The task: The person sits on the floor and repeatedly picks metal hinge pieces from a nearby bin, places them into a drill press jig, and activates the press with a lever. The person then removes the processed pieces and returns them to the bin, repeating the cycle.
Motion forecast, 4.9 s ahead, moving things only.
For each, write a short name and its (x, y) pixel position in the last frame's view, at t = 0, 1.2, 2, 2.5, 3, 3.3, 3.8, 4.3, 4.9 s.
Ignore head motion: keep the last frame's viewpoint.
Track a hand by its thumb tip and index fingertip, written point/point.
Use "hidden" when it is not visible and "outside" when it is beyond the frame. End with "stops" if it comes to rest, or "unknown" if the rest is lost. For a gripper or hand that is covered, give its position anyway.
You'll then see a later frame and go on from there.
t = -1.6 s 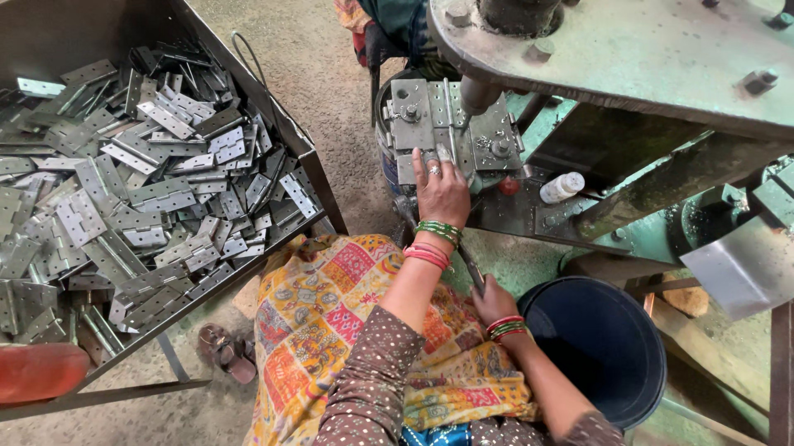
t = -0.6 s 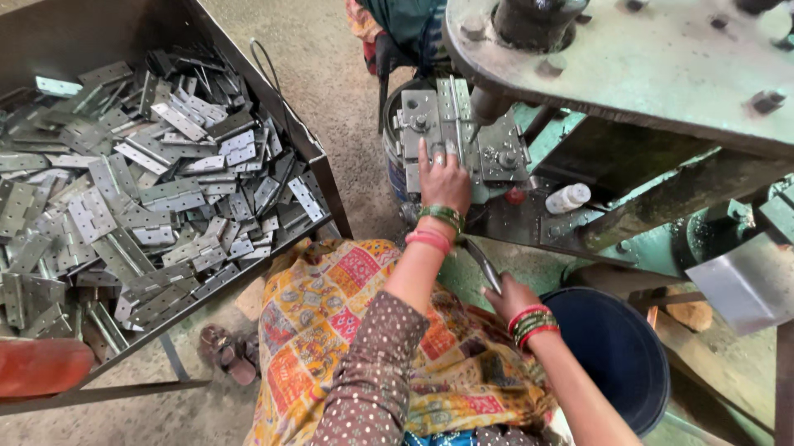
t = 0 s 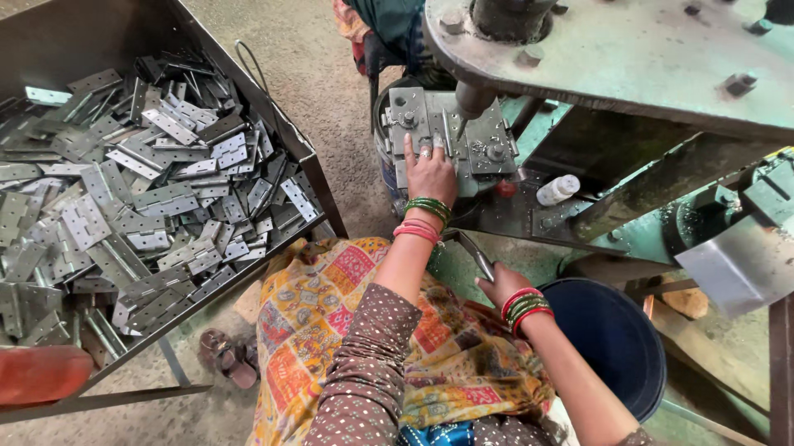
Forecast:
steel butt hinge: (445, 131) (445, 129) (445, 117) (445, 116) (469, 186) (465, 175) (437, 160) (458, 166) (451, 151)
left hand: (444, 163)/(442, 157) (444, 165)/(442, 163) (441, 142)/(440, 150) (443, 148)/(442, 152) (461, 204)/(459, 196) (462, 186)/(441, 180) (447, 163)/(441, 155) (457, 192)/(450, 174) (451, 180)/(445, 168)
right hand: (478, 280)/(494, 279) (477, 281)/(499, 281) (474, 281)/(492, 280) (475, 286)/(490, 283) (498, 259)/(509, 255) (497, 260)/(506, 258) (485, 266)/(497, 267) (480, 275)/(494, 274) (470, 283)/(484, 278)

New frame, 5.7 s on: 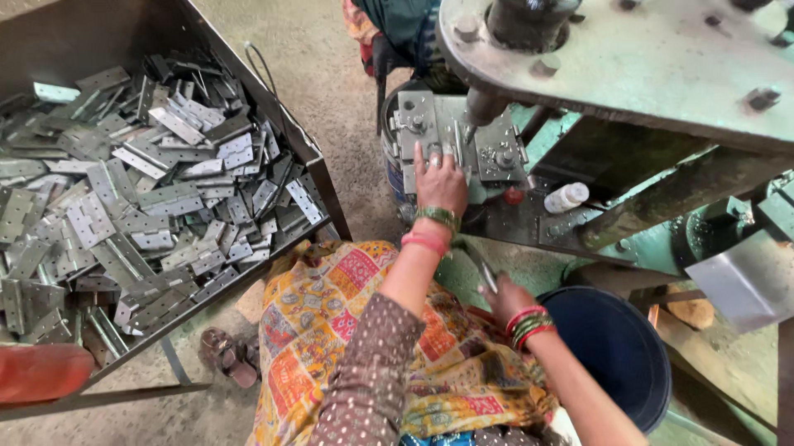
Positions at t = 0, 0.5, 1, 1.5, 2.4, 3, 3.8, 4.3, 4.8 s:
metal press lever: (483, 269) (480, 269) (476, 270) (482, 269) (474, 268) (502, 251) (505, 257) (494, 258) (490, 262)
steel butt hinge: (458, 144) (453, 134) (455, 135) (457, 134) (457, 118) stops
shiny steel hinge: (237, 151) (237, 151) (237, 151) (237, 151) (237, 151) (237, 151) (244, 151) (291, 189) (450, 175)
left hand: (456, 172)/(454, 168) (453, 168)/(449, 163) (453, 169)/(448, 166) (455, 167)/(452, 160) (406, 165)/(411, 164) (288, 221)/(268, 199) (257, 155)/(247, 143) (257, 178)/(255, 166) (419, 162)/(413, 132)
right hand: (481, 285)/(496, 282) (477, 286)/(493, 284) (475, 293)/(490, 290) (482, 289)/(497, 285) (476, 289)/(489, 285) (500, 276)/(524, 275) (500, 282)/(515, 279) (493, 281)/(512, 279) (490, 287)/(510, 284)

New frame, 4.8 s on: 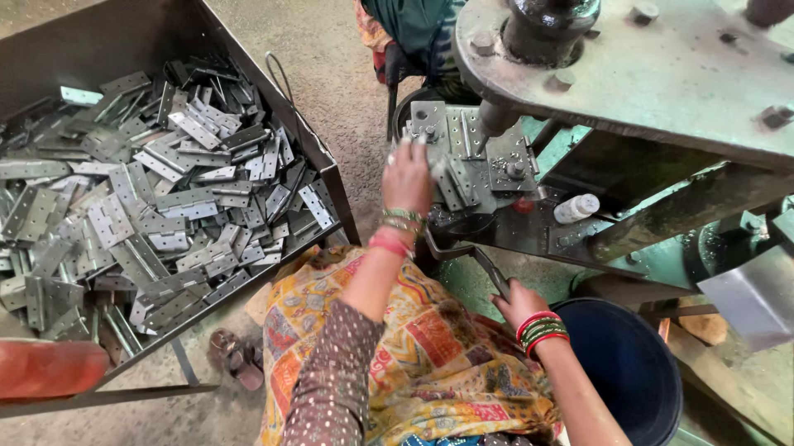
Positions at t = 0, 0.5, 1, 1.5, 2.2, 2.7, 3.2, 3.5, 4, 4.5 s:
metal press lever: (493, 273) (493, 276) (491, 278) (491, 280) (492, 282) (483, 282) (480, 283) (488, 280) (493, 274) (489, 273)
steel butt hinge: (466, 134) (466, 134) (464, 125) (465, 127) (464, 118) hidden hidden hidden hidden hidden
shiny steel hinge: (455, 183) (475, 190) (469, 170) (469, 170) (470, 160) (467, 145) (467, 135) (467, 134) (502, 212) (459, 158)
left hand: (425, 170)/(421, 141) (481, 221)/(466, 198) (470, 197)/(466, 183) (469, 193)/(465, 181) (467, 185)/(467, 183) (467, 179)/(463, 179) (461, 160)/(461, 160) (459, 165)/(459, 167) (483, 219)/(481, 207) (456, 174)/(452, 168)
right hand: (492, 297)/(512, 295) (488, 297)/(509, 296) (488, 301)/(503, 302) (491, 302)/(508, 299) (490, 302)/(507, 299) (485, 303)/(498, 301) (482, 301)/(495, 298) (487, 297)/(504, 295) (508, 276)/(525, 267) (500, 283)/(515, 275)

